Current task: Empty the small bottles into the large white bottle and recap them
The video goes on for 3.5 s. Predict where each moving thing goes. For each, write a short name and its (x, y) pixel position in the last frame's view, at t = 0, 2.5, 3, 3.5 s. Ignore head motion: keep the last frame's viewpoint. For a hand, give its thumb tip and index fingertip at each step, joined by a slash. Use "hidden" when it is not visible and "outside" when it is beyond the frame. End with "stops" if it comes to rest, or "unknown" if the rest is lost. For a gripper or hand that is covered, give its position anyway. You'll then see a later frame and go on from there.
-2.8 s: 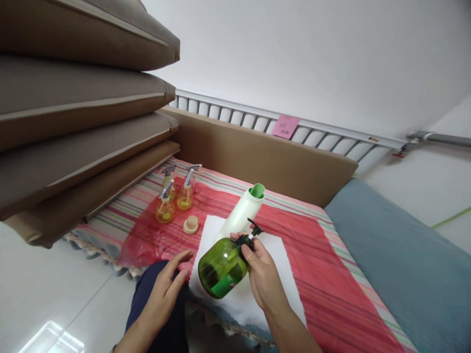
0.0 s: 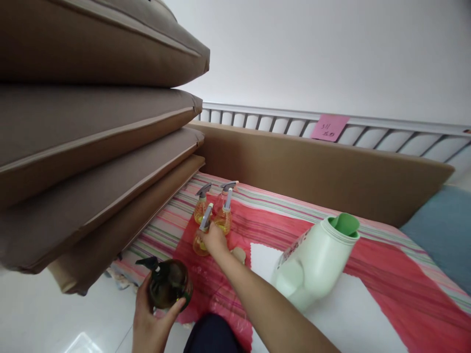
dark green pump bottle: (169, 283) (201, 240) stops
yellow spray bottle: (202, 240) (446, 342) stops
yellow spray bottle: (223, 222) (223, 221) (238, 239) hidden
pale yellow spray bottle: (201, 211) (200, 203) (256, 239) outside
grey and green trigger spray head: (203, 190) (200, 179) (262, 201) outside
left hand: (178, 292)/(151, 272) (203, 182)/(200, 184) unknown
right hand: (199, 232)/(204, 228) (220, 198)/(228, 198) (251, 214)/(249, 214) unknown

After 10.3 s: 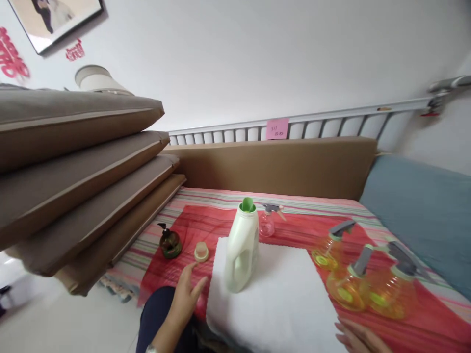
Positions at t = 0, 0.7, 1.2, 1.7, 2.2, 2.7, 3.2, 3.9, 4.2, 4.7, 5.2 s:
pale yellow spray bottle: (349, 286) (346, 284) (340, 276) (324, 291) (300, 313) (289, 298) (274, 296) (269, 327) (268, 314) stops
grey and green trigger spray head: (363, 260) (356, 256) (348, 256) (344, 261) (274, 246) (263, 244) (252, 241) (247, 275) (248, 262) (252, 262) (245, 250)

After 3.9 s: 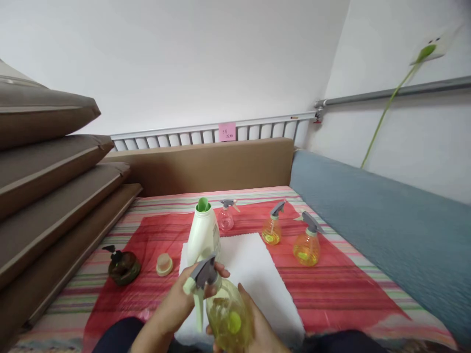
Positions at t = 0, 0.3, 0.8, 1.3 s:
pale yellow spray bottle: (229, 316) (228, 303) stops
grey and green trigger spray head: (203, 275) (205, 261) (209, 260) (202, 250)
left hand: (220, 285)/(223, 267) (218, 272)/(219, 259) (217, 270)/(218, 258) (210, 264)/(211, 251)
right hand: (237, 282)/(211, 312) (238, 279)/(215, 297) (238, 279)/(216, 293) (238, 280)/(218, 290)

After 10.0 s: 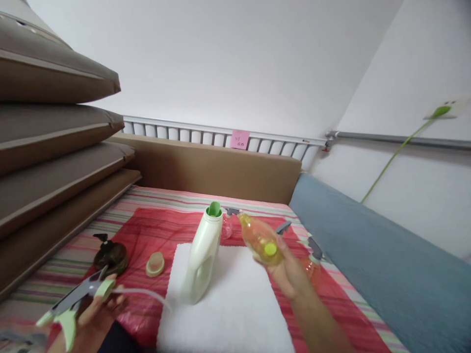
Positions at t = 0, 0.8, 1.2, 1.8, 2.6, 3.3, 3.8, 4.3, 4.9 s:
pale yellow spray bottle: (261, 240) (244, 315) (242, 326) (257, 306) (239, 327) (226, 323) (228, 324) (229, 331) (226, 322)
grey and green trigger spray head: (77, 300) (152, 270) (181, 294) (166, 280) (186, 290) (170, 286) (162, 292) (182, 286) (173, 299)
left hand: (108, 285)/(113, 279) (186, 270)/(182, 249) (208, 299)/(201, 277) (194, 280)/(186, 264) (218, 298)/(208, 276) (200, 287)/(196, 271) (193, 291)/(189, 276) (213, 300)/(205, 283) (205, 301)/(200, 278)
right hand: (275, 234)/(264, 226) (264, 301)/(242, 293) (264, 308)/(239, 294) (274, 321)/(268, 284) (258, 306)/(233, 302) (257, 319)/(215, 317) (263, 326)/(232, 308) (251, 307)/(219, 330) (254, 334)/(222, 301)

